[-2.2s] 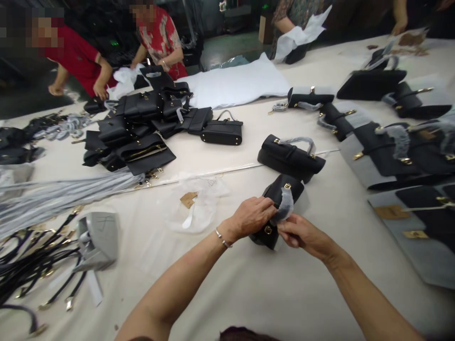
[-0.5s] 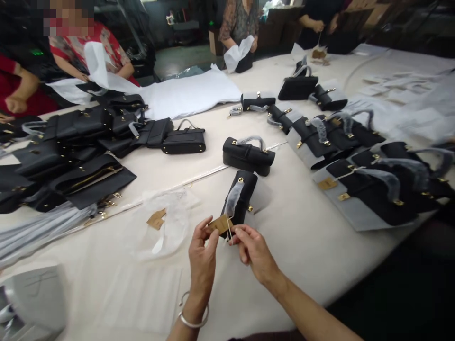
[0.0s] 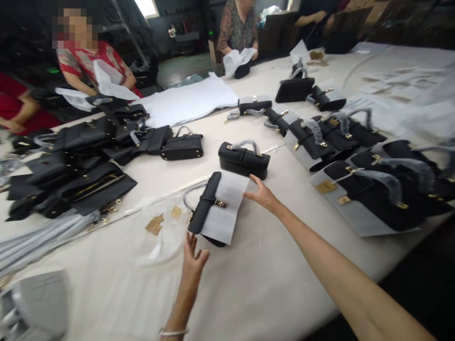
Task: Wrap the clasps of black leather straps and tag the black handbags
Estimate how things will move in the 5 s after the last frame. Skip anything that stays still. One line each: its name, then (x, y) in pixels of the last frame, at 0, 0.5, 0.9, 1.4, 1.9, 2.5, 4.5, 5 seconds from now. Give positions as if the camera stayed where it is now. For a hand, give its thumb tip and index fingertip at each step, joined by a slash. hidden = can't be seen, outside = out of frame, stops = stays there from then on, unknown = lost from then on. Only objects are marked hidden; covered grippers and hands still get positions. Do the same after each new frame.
black handbag with gold clasp and foam sheet: (215, 208) (206, 191) (206, 193) (204, 206) (217, 211) (216, 216) (314, 196) (314, 196)
left hand: (204, 242)/(185, 229) (196, 224)/(185, 215) (194, 211)/(202, 208) (174, 218)/(184, 212) (206, 214)/(198, 201) (186, 204)/(186, 207) (194, 254)/(201, 254) (182, 264)/(188, 258)
right hand: (243, 194)/(249, 176) (228, 210)/(229, 211) (215, 173)/(218, 173) (230, 179)/(234, 165) (223, 202)/(222, 191) unknown

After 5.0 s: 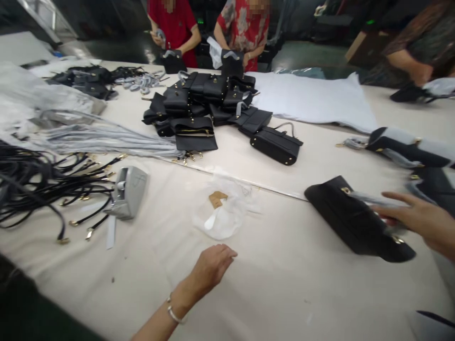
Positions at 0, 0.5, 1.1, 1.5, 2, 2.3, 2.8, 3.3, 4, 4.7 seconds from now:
black handbag with gold clasp and foam sheet: (355, 220) (342, 236) (324, 257) (314, 249) (320, 253) stops
brown paper hang tag with string: hidden (215, 203) (212, 209) (207, 233) (205, 220) (203, 213) hidden hidden outside hidden
left hand: (230, 259)/(236, 258) (212, 206)/(213, 200) (210, 204)/(206, 205) (206, 225)/(211, 222) (220, 199)/(218, 196) (212, 200)/(212, 201) (249, 288)/(248, 284) (250, 256)/(248, 251) (267, 286)/(266, 291) (306, 300)/(293, 294)

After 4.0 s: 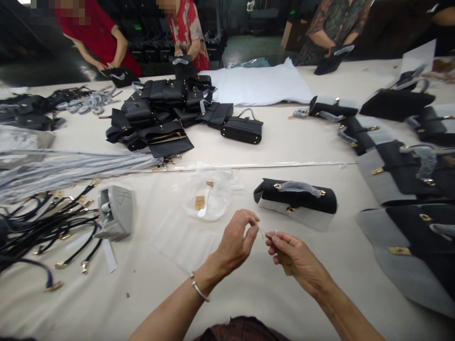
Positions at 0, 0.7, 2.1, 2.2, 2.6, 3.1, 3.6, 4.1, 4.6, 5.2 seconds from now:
black handbag with gold clasp and foam sheet: (296, 201) (296, 201) (303, 193) (303, 193) (304, 187) (297, 179) stops
brown paper hang tag with string: (289, 267) hidden (279, 205) (276, 204) (278, 204) (282, 203) (283, 191) (277, 182) (277, 187) (254, 175)
left hand: (257, 224)/(258, 230) (285, 223)/(278, 226) (290, 181)/(295, 179) (292, 182)/(294, 181) (287, 179)/(288, 182) (275, 179)/(273, 181) (268, 171)/(261, 176) (279, 189)/(275, 191) (269, 188)/(266, 189) (244, 176)/(242, 180)
right hand: (272, 236)/(267, 237) (282, 226)/(279, 229) (293, 186)/(298, 192) (290, 184)/(296, 190) (287, 180)/(288, 183) (283, 197)/(280, 198) (285, 192)/(286, 194) (281, 186)/(283, 188) (279, 193)/(279, 194) (299, 190)/(310, 170)

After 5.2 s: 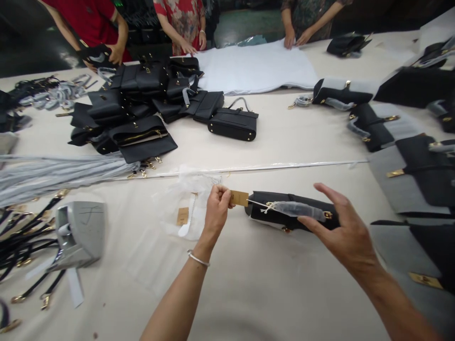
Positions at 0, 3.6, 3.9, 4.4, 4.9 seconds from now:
black handbag with gold clasp and foam sheet: (375, 126) hidden (274, 262) (281, 264) (287, 268)
brown paper hang tag with string: (239, 198) hidden (363, 162) stops
brown paper hang tag with string: hidden hidden hidden (189, 200) (182, 242)
left hand: (230, 190)/(228, 195) (190, 216)/(196, 213) (191, 200)/(194, 196) (184, 203)/(182, 205) (172, 239)/(172, 240)

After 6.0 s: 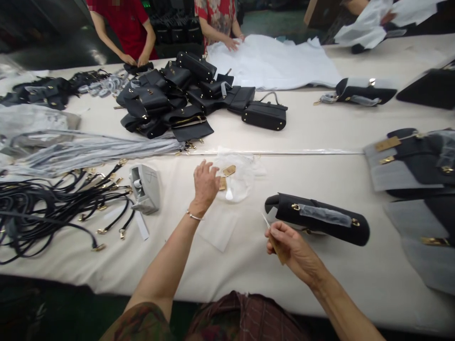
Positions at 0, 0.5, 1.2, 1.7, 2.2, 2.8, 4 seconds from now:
black handbag with gold clasp and foam sheet: (317, 219) (317, 219) (317, 219) (317, 218) (318, 227) (359, 171) (359, 171)
brown paper hang tag with string: (280, 250) (297, 275) (294, 256) (293, 244) (297, 237) (302, 228) (274, 193)
left hand: (220, 177)/(223, 172) (276, 238)/(282, 236) (293, 243)/(303, 243) (293, 203)/(302, 201) (317, 205)/(317, 208) (306, 197)/(300, 200) (271, 191)/(269, 183)
right hand: (271, 230)/(272, 231) (282, 252)/(278, 242) (292, 243)/(284, 227) (309, 225)/(302, 228) (311, 205)/(311, 219) (307, 227)/(308, 228) (327, 226)/(332, 223)

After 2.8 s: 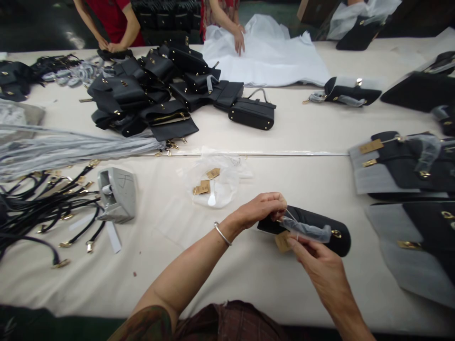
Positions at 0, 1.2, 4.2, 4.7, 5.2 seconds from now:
black handbag with gold clasp and foam sheet: (353, 91) (353, 91) (354, 87) (349, 96) (318, 107)
brown paper hang tag with string: (283, 242) (257, 201) hidden hidden hidden
left hand: (288, 209)/(282, 212) (253, 200)/(252, 190) unknown
right hand: (289, 239)/(290, 238) (309, 239)/(314, 234) (343, 100)/(353, 95) (331, 107)/(334, 108) (342, 95)/(343, 98)

